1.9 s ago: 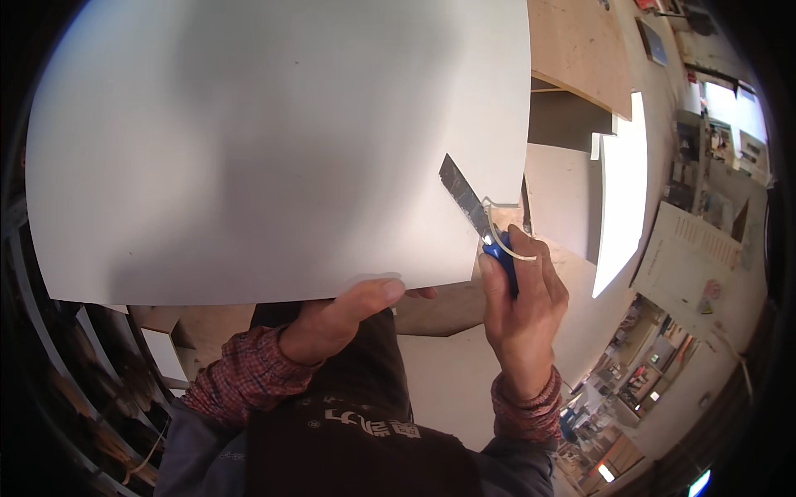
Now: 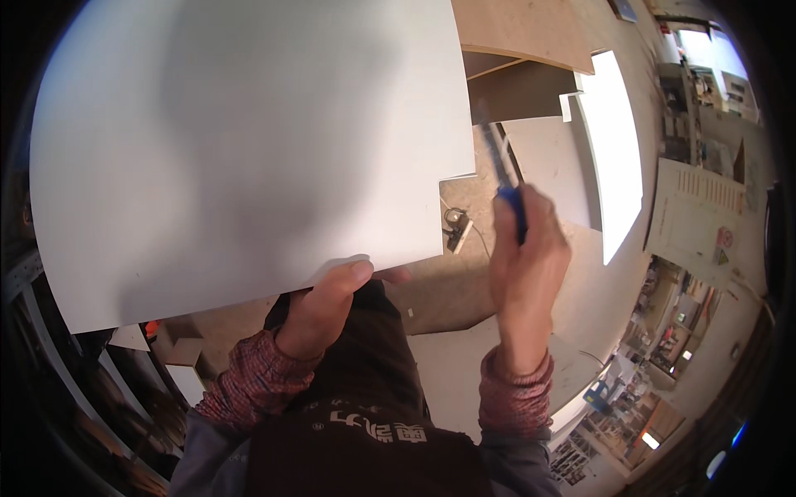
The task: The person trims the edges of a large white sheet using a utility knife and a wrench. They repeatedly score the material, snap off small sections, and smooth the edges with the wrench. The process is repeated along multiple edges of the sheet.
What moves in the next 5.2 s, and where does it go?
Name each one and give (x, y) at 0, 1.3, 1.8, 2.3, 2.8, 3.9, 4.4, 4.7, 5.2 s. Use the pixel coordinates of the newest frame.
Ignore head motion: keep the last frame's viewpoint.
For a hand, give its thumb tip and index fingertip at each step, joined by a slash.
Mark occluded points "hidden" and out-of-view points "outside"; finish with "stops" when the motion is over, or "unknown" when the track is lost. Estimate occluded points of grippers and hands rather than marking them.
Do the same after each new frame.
blue utility knife: (509, 199) (429, 248) (427, 248) (427, 243) (434, 239) (454, 239) (432, 251) (436, 239) (452, 238)
left hand: (362, 266)/(395, 251) (379, 181)/(452, 103) (371, 170)/(448, 101) (370, 164)/(454, 102) (369, 149)/(455, 95) (419, 50)/(449, 35) (423, 87)/(450, 38) (417, 111)/(444, 43) (424, 107)/(447, 46)
right hand: (505, 198)/(520, 184) (424, 267)/(453, 229) (419, 266)/(451, 228) (418, 263)/(453, 222) (425, 261)/(461, 222) (447, 257)/(480, 220) (420, 270)/(457, 230) (425, 261)/(462, 221) (442, 253)/(476, 221)

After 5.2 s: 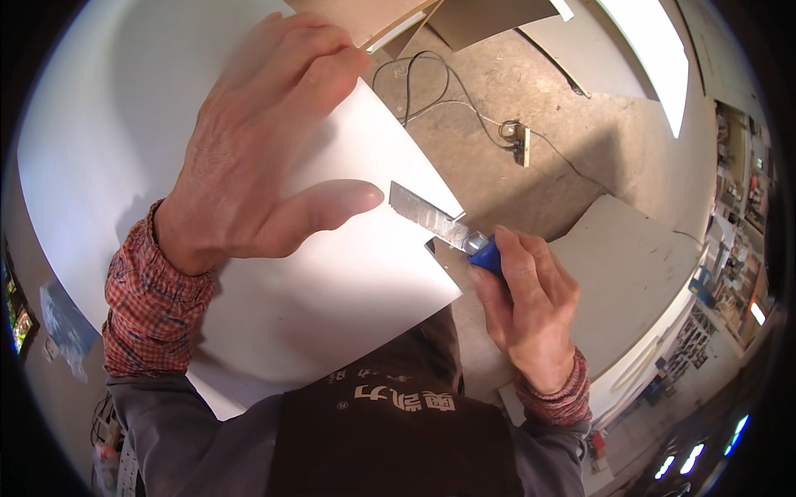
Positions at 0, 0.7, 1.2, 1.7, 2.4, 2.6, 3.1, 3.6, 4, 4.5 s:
blue utility knife: (481, 251) (481, 254) (478, 271) (498, 223) (443, 310) (442, 308) (459, 281) (441, 278) (434, 282) (523, 229)
left hand: (362, 195)/(352, 58) (357, 190)/(346, 55) (356, 189)/(345, 56) (344, 187)/(342, 57) (316, 168)/(329, 32) (309, 163)/(325, 33) (312, 152)/(331, 39) (294, 107)/(319, 35) (288, 109)/(321, 39) (325, 112)/(337, 34)
right hand: (478, 264)/(499, 227) (482, 266)/(500, 228) (469, 284)/(482, 250) (488, 237)/(494, 224) (426, 316)/(449, 293) (424, 313)/(443, 290) (453, 280)/(460, 263) (415, 270)/(419, 273) (413, 275)/(411, 271) (515, 213)/(505, 208)

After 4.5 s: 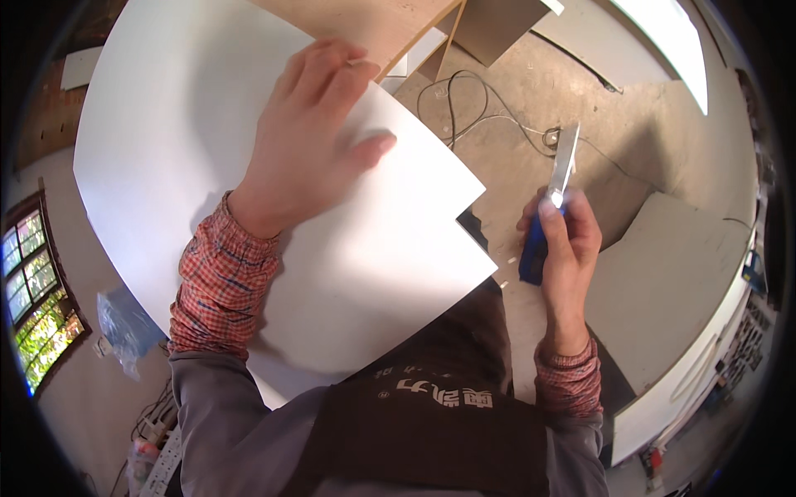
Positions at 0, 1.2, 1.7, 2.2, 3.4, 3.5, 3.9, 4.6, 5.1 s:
blue utility knife: (549, 211) (482, 220) (484, 238) hidden (477, 39) (406, 8) outside hidden hidden
silver open-ended wrench: hidden hidden outside outside outside outside outside (589, 58) (503, 211)
left hand: (364, 127)/(364, 64) (254, 71)/(234, 37) (279, 89)/(256, 50) (268, 69)/(245, 35) (279, 85)/(255, 44) (290, 81)/(263, 40) (303, 69)/(274, 31) (415, 153)/(413, 87) (485, 237)/(481, 144)
right hand: (543, 200)/(535, 198) (481, 231)/(478, 224) (477, 243)/(481, 243) (515, 214)/(515, 208) (451, 35)/(462, 52) outside/(380, 9) outside (571, 68)/(555, 66) (511, 217)/(491, 229)

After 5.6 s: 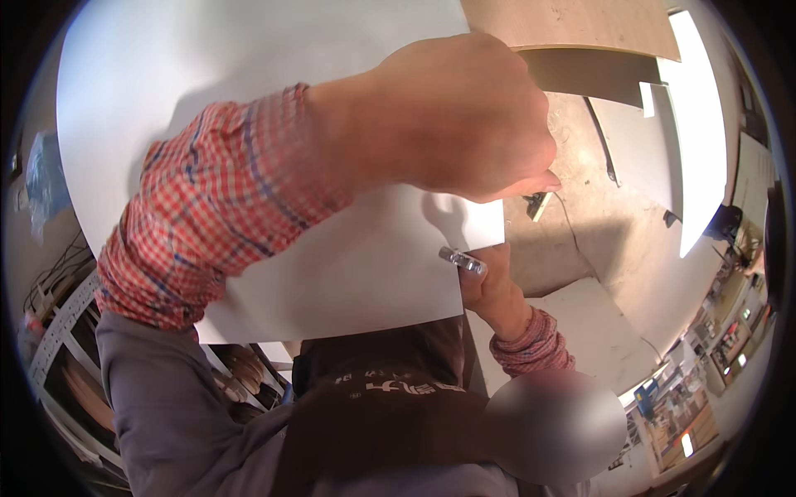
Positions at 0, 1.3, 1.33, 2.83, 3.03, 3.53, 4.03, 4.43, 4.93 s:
silver open-ended wrench: (470, 267) (451, 264) (451, 263) (433, 255) (431, 258) (430, 255) (459, 251) (442, 254) (454, 250)
left hand: (527, 181)/(480, 146) (517, 170)/(471, 136) (513, 170)/(467, 132) (398, 270)/(461, 179) (416, 272)/(445, 193) (418, 264)/(470, 201) (502, 147)/(476, 127) (477, 135)/(472, 129) (493, 128)/(467, 119)
right hand: (453, 251)/(436, 248) (418, 253)/(426, 209) (416, 254)/(427, 207) (408, 260)/(418, 233) (401, 265)/(416, 235) (405, 258)/(426, 235) (446, 262)/(430, 252) (426, 258)/(437, 234) (434, 252)/(454, 234)

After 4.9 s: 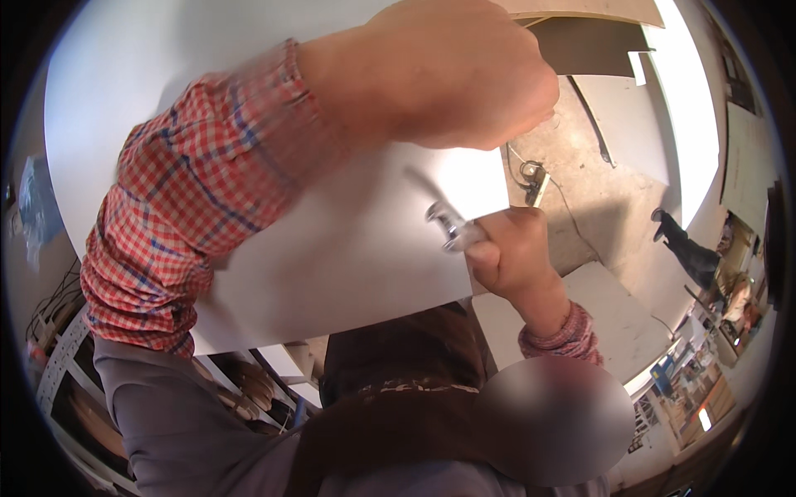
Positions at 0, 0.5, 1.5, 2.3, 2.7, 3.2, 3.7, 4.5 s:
silver open-ended wrench: (471, 236) (473, 230) (478, 268) (464, 217) (470, 233) (473, 240) (472, 235) (458, 250)
left hand: (504, 100)/(476, 93) (501, 96)/(467, 87) (499, 97)/(470, 93) (359, 337)/(352, 256) (362, 293)/(358, 231) (357, 284)/(359, 223) (350, 281)/(356, 219) (359, 280)/(367, 223)
right hand: (450, 240)/(466, 222) (460, 234)/(461, 241) (462, 273)/(468, 275) (452, 218)/(463, 241) (463, 259)/(461, 253) (464, 262)/(469, 256) (467, 259)/(474, 259) (456, 268)/(466, 260)

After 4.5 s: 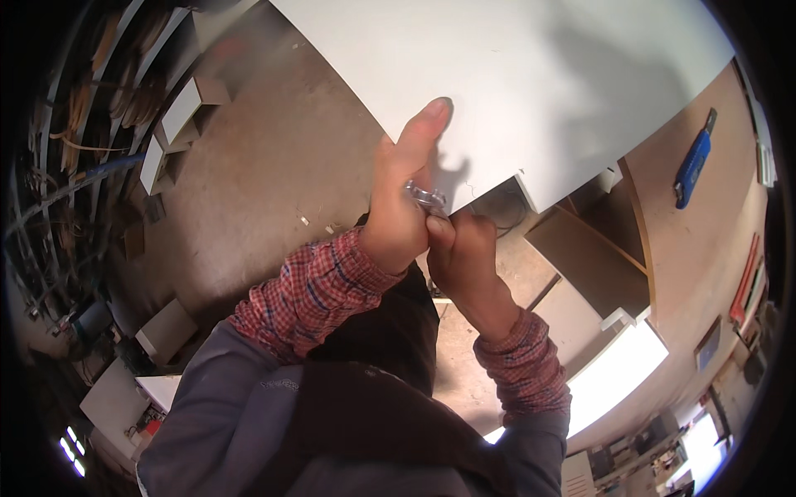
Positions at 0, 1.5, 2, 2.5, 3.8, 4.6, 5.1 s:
silver open-ended wrench: (437, 214) (475, 225) (453, 237) (463, 235) (467, 205) (439, 168) (425, 153)
left hand: (431, 111)/(468, 114) (435, 103)/(478, 109) (432, 111)/(480, 119) (429, 114)/(478, 121) (281, 210)/(336, 124) (472, 129)/(538, 153) (416, 121)/(535, 156)
right hand: (418, 219)/(428, 225) (458, 228)/(443, 259) (432, 240)/(436, 248) (449, 243)/(439, 266) (448, 181)/(465, 190) (425, 125)/(449, 161) (414, 134)/(421, 160)

